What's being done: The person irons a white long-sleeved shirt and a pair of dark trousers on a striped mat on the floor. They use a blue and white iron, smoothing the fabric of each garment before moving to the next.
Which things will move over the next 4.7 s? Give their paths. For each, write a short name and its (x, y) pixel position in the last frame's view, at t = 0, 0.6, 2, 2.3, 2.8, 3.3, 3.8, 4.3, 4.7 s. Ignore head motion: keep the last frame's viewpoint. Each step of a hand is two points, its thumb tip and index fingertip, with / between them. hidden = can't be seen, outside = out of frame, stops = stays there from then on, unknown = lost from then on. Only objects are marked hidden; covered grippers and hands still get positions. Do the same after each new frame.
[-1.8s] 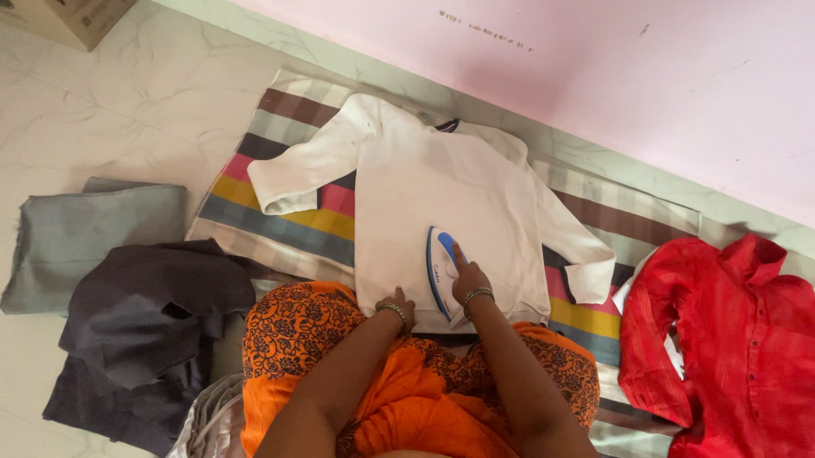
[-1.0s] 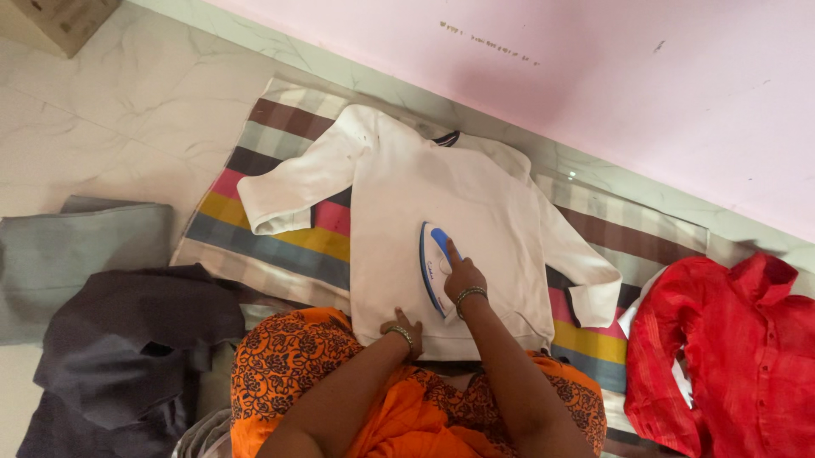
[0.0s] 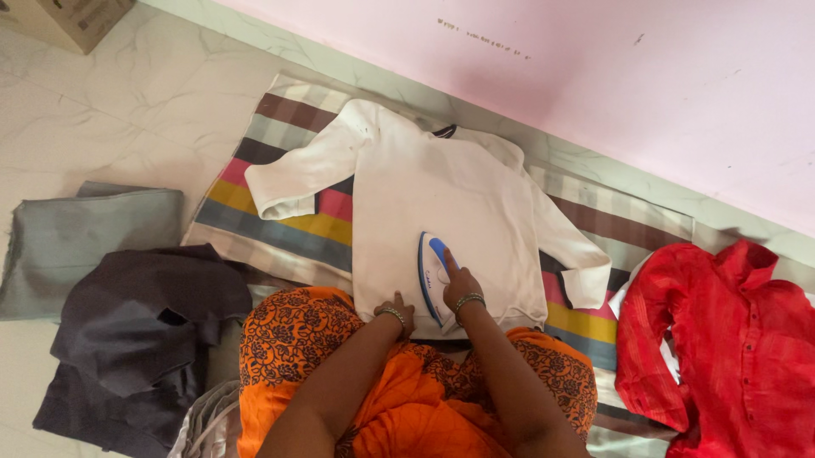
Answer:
blue and white iron: (438, 277) (433, 262) (428, 276) (421, 257) (418, 250) (422, 280) (415, 274) (403, 245) (407, 258)
right hand: (452, 287)/(449, 248) (450, 272)/(445, 235) (447, 284)/(434, 247) (439, 265)/(428, 229) (436, 258)/(423, 221) (442, 288)/(427, 250) (436, 282)/(421, 245) (420, 251)/(407, 217) (425, 265)/(410, 229)

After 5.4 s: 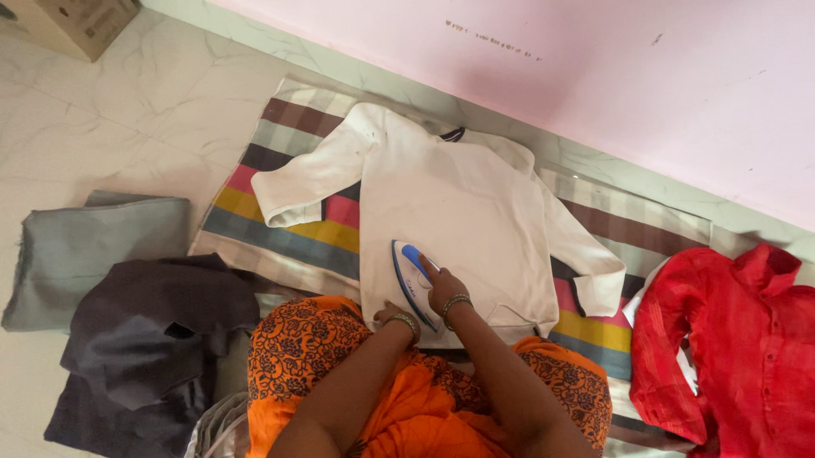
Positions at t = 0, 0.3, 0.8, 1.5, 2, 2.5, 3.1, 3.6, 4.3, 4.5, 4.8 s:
blue and white iron: (416, 281) (409, 269) (398, 247) (416, 279) (413, 273) (415, 248) (428, 274) (434, 277) (442, 248) (444, 255) (449, 270)
right hand: (438, 290)/(422, 252) (428, 274)/(413, 239) (416, 251)/(401, 217) (433, 285)/(421, 248) (429, 282)/(422, 246) (428, 256)/(425, 219) (440, 286)/(443, 245) (444, 290)/(452, 251) (449, 257)/(459, 219) (452, 265)/(462, 226) (457, 282)/(467, 242)

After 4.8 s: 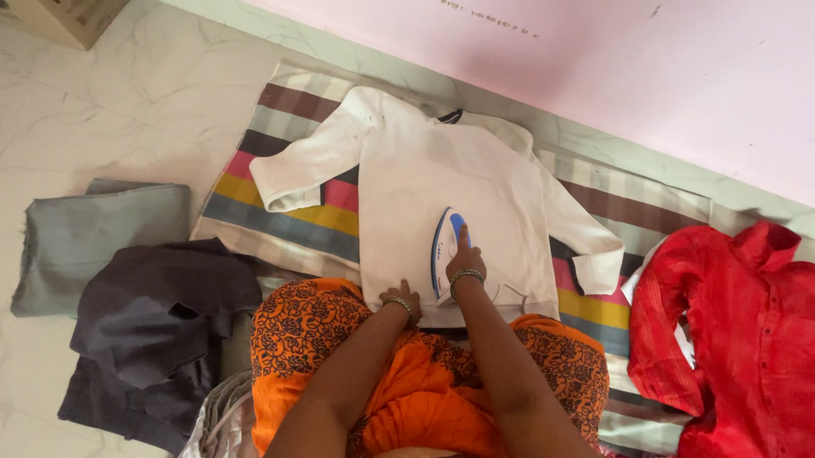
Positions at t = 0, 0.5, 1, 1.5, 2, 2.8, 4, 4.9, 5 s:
blue and white iron: (450, 252) (454, 262) (461, 233) (464, 244) (472, 265) (485, 234) (485, 260) (494, 251) (494, 257)
right hand: (458, 263)/(468, 224) (461, 269)/(474, 237) (469, 240)/(482, 206) (472, 250)/(485, 215) (480, 273)/(494, 239) (493, 239)/(511, 209) (494, 267)/(511, 237) (500, 256)/(521, 225) (499, 263)/(520, 231)

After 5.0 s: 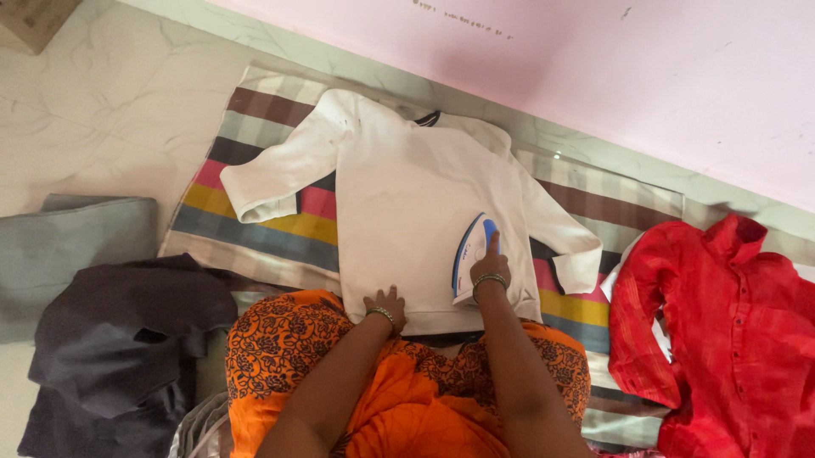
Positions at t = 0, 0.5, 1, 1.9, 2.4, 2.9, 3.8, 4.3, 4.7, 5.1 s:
blue and white iron: (475, 257) (472, 270) (474, 249) (457, 273) (454, 260) (456, 239) (459, 272) (464, 241) (465, 243) (465, 269)
right hand: (480, 263)/(500, 230) (479, 277)/(497, 243) (483, 254)/(498, 224) (466, 281)/(471, 244) (465, 268)/(470, 233) (465, 247)/(473, 212) (465, 279)/(477, 245) (469, 246)/(485, 216) (472, 248)/(486, 216) (470, 277)/(485, 242)

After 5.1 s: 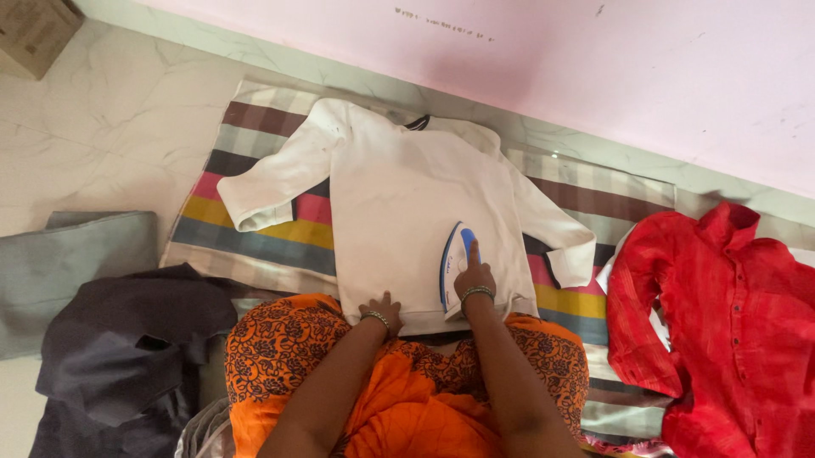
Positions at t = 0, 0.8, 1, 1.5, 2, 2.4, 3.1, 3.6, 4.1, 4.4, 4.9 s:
blue and white iron: (460, 267) (465, 249) (471, 243) (468, 263) (460, 271) (457, 249) (456, 261) (493, 257) (629, 271) (632, 288) (623, 323)
right hand: (465, 275)/(479, 239) (472, 252)/(489, 225) (477, 244)/(493, 217) (475, 269)/(488, 236) (469, 279)/(475, 242) (465, 254)/(473, 220) (462, 267)/(473, 233) (499, 268)/(511, 264) (616, 288)/(641, 285) (625, 302)/(643, 304) (601, 326)/(632, 336)

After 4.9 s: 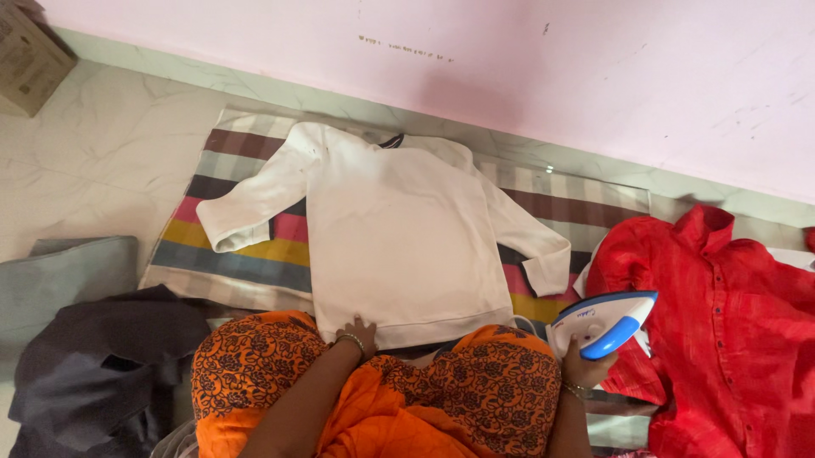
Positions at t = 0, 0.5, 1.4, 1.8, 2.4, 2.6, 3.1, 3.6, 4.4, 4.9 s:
blue and white iron: (600, 324) (592, 348) (597, 342) stops
white long-sleeved shirt: (401, 237) (401, 237) (401, 237) (401, 237) (403, 241) (414, 245) (433, 268) (435, 264) (420, 267) (387, 341)
left hand: (377, 347)/(373, 324) (376, 346)/(374, 325) (378, 346)/(374, 326) (372, 325)/(362, 314) (347, 292)/(328, 292) (373, 283)/(363, 272) (378, 305)/(374, 306) (363, 262)/(337, 234) (318, 353)/(342, 344) outside/(257, 436)
right hand: (576, 328)/(607, 337) (552, 354)/(580, 362) (569, 350)/(585, 350) (574, 357)/(598, 345) (599, 395)/(604, 394) (591, 389)/(593, 388) (503, 313)/(505, 306) (447, 325)/(449, 315) (476, 267)/(484, 251) (465, 317)/(438, 289)

